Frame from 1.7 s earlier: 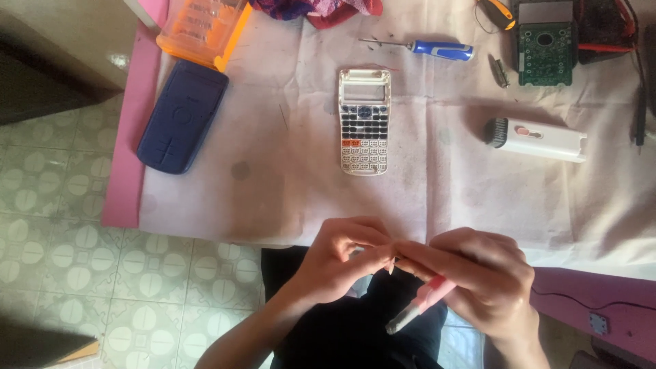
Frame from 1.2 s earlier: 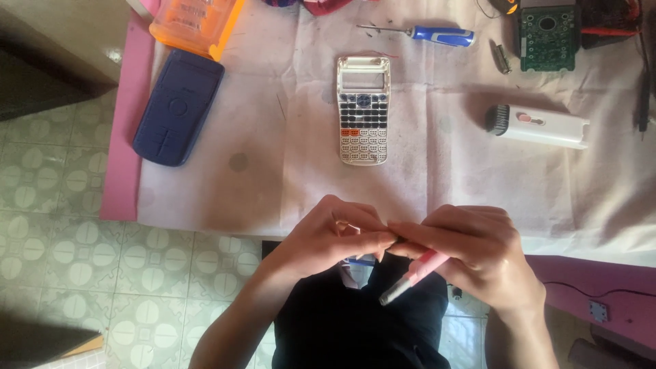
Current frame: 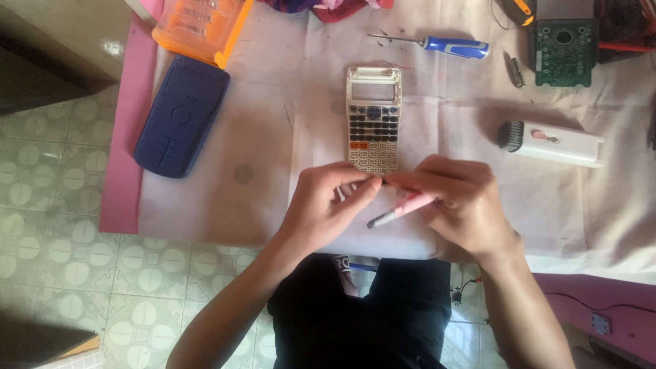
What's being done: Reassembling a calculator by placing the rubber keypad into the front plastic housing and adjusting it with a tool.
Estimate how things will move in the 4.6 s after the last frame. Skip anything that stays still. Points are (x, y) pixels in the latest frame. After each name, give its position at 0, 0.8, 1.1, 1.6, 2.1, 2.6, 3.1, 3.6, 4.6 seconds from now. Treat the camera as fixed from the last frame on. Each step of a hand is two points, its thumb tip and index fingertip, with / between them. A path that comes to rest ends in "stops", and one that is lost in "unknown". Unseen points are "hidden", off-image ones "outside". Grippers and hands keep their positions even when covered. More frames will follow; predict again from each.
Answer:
pink and white cleaning pen: (414, 203) (388, 141) (386, 143) (387, 148) (391, 157) (434, 113) (430, 112) stops
small black calculator key: (384, 181) (371, 127) (369, 126) (371, 127) (372, 131) hidden hidden hidden hidden
left hand: (379, 184)/(387, 184) (339, 131)/(338, 110) (336, 130)/(339, 110) (334, 130)/(342, 111) (334, 131)/(340, 114) (368, 138)/(370, 136) (374, 133)/(378, 131) (373, 132)/(377, 132) (373, 127)/(376, 127)
right hand: (397, 190)/(390, 178) (379, 131)/(377, 127) (381, 132)/(375, 128) (386, 138)/(376, 130) (390, 149)/(377, 139) (426, 116)/(425, 97) (426, 115)/(426, 99) stops

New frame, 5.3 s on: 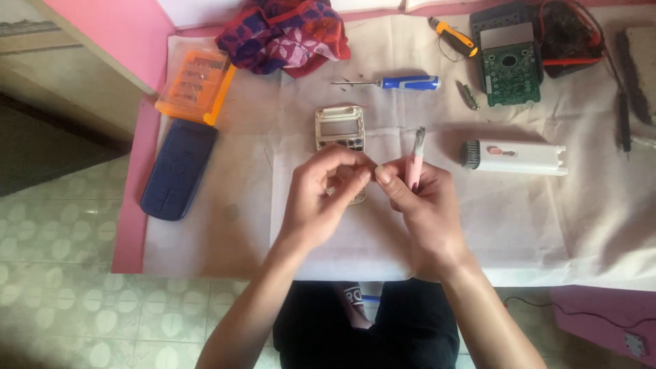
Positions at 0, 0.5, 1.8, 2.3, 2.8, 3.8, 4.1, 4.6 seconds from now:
pink and white cleaning pen: (414, 172) (357, 190) (352, 216) (325, 204) (321, 188) (452, 298) (424, 305) (406, 292)
small black calculator key: (373, 172) (338, 193) (331, 182) (299, 174) (298, 163) (397, 269) (383, 287) (369, 255)
left hand: (369, 173)/(375, 164) (337, 194)/(341, 183) (332, 197)/(341, 209) (301, 189)/(305, 197) (293, 174)/(305, 190) (387, 271)/(407, 262) (382, 284)/(386, 282) (363, 255)/(373, 269)
right hand: (373, 171)/(378, 183) (335, 187)/(343, 218) (363, 222)/(372, 268) (335, 210)/(347, 262) (330, 198)/(350, 247) (409, 271)/(413, 261) (383, 290)/(384, 266) (376, 269)/(379, 250)

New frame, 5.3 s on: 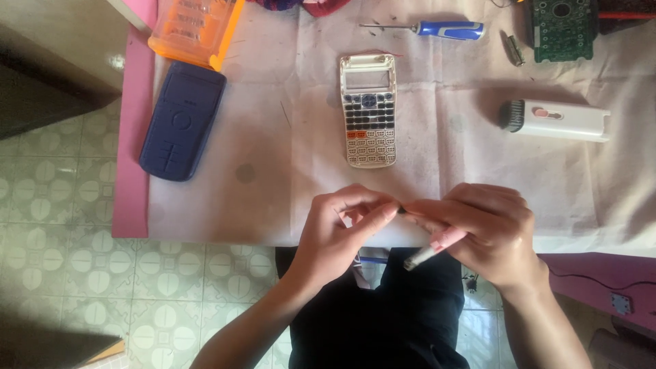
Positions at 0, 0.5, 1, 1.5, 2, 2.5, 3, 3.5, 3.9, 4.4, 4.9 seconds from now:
pink and white cleaning pen: (445, 240) (401, 120) (398, 119) (409, 134) (421, 163) (425, 162) (422, 176) (420, 176) (420, 176) (423, 175) (458, 115)
small black calculator key: (401, 209) (386, 158) (374, 117) (372, 120) hidden hidden hidden hidden hidden hidden hidden
left hand: (395, 211)/(400, 207) (335, 149)/(324, 124) (333, 151)/(324, 125) (334, 153)/(330, 131) (372, 139)/(375, 118) (367, 128)/(372, 125) (375, 118)/(375, 118) (376, 116)/(379, 115) (383, 101)/(377, 114) (380, 109)/(373, 110) (385, 106)/(388, 104)
right hand: (411, 226)/(415, 205) (391, 119)/(379, 118) (391, 117)/(374, 117) (412, 127)/(389, 123) (410, 155)/(400, 147) (412, 154)/(407, 149) (414, 167)/(407, 158) (416, 169)/(406, 158) (416, 171)/(407, 160) (415, 170)/(407, 157) (415, 116)/(418, 116)

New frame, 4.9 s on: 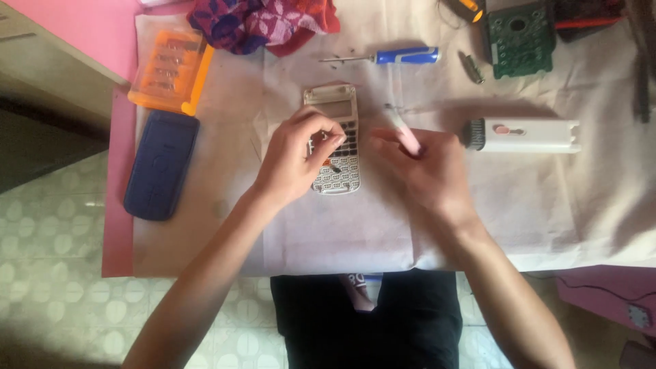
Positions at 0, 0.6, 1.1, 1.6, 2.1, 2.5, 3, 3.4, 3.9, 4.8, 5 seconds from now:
pink and white cleaning pen: (409, 140) (415, 143) (360, 167) (340, 184) (338, 193) (331, 190) (360, 198) (443, 258) (425, 294) (392, 249) (394, 244)
small black calculator key: (335, 168) (335, 154) (335, 139) (316, 157) (315, 163) (306, 168) (309, 160) (405, 243) (388, 268) (360, 227) (355, 216)
left hand: (338, 138)/(339, 136) (332, 173)/(335, 167) (330, 142)/(350, 135) (313, 163)/(339, 161) (316, 168)/(322, 195) (304, 175)/(317, 196) (308, 168)/(320, 180) (399, 244)/(407, 246) (384, 268)/(389, 286) (356, 230)/(364, 237) (342, 214)/(345, 231)
right hand: (368, 145)/(372, 144) (405, 156)/(388, 144) (372, 173)/(355, 208) (345, 194)/(344, 226) (343, 203)/(342, 237) (338, 207)/(330, 233) (367, 205)/(364, 232) (404, 252)/(412, 233) (398, 278)/(404, 257) (373, 237)/(370, 222) (371, 226)/(368, 209)

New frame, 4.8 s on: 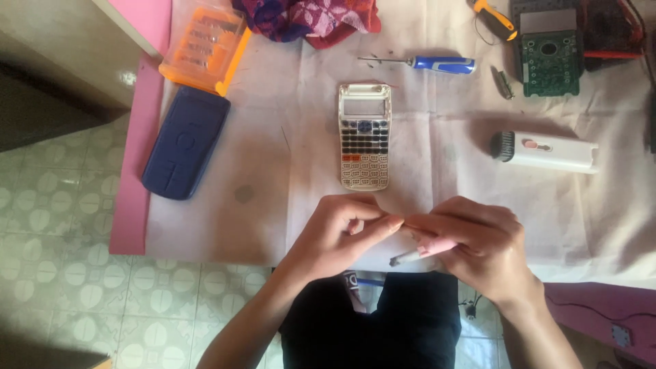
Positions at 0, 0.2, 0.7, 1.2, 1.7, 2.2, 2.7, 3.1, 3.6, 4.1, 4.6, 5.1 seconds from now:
pink and white cleaning pen: (435, 247) (439, 242) (426, 237) (432, 218) (448, 219) (400, 226) (460, 266) (456, 283) (444, 268) (448, 134) (400, 132) (395, 139)
small black calculator key: (403, 222) (399, 211) (395, 209) (385, 204) (398, 232) (385, 196) (421, 242) (420, 259) (407, 229) (407, 127) hidden hidden
left hand: (401, 225)/(406, 233) (389, 208)/(387, 225) (394, 207)/(396, 205) (377, 204)/(390, 205) (398, 233)/(403, 234) (384, 204)/(404, 207) (420, 236)/(432, 260) (421, 254)/(427, 254) (404, 229)/(406, 227) (400, 132)/(403, 132) (356, 105)/(370, 83) (355, 140)/(369, 141)
right hand: (417, 234)/(413, 219) (415, 222)/(413, 205) (406, 219)/(406, 204) (406, 230)/(396, 225) (399, 247)/(438, 250) (404, 236)/(393, 268) (425, 263)/(434, 238) (433, 271)/(434, 249) (419, 257)/(423, 229) (406, 134)/(416, 126) (383, 144)/(382, 142) (386, 144)/(392, 151)

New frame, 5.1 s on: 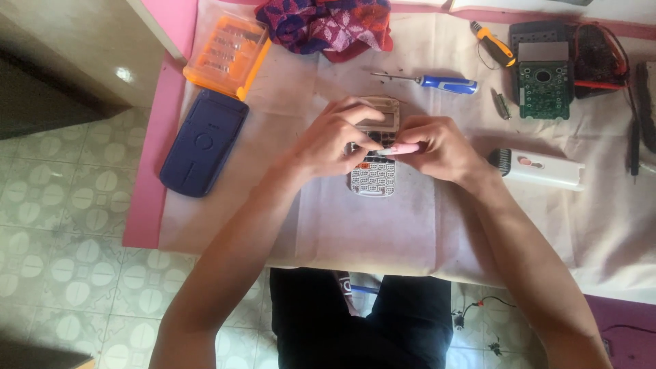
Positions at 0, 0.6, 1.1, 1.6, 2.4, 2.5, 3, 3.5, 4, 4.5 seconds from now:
pink and white cleaning pen: (404, 149) (403, 152) (438, 151) (447, 118) (440, 123) (439, 123) (438, 123) (438, 122) (447, 118) (467, 109)
left hand: (366, 148)/(379, 149) (366, 151)/(374, 155) (367, 148)/(381, 158) (377, 149)/(389, 153) (391, 154)/(388, 155) (391, 154)/(388, 155) (387, 151)/(385, 151) (393, 150)/(382, 148) (398, 137)/(397, 136) (446, 116)/(446, 102)
right hand: (394, 153)/(400, 160) (396, 153)/(397, 160) (432, 149)/(413, 138) (426, 124)/(429, 127) (419, 131)/(419, 154) (420, 131)/(420, 154) (419, 130)/(420, 154) (416, 133)/(422, 154) (418, 125)/(416, 138) (445, 102)/(433, 117)

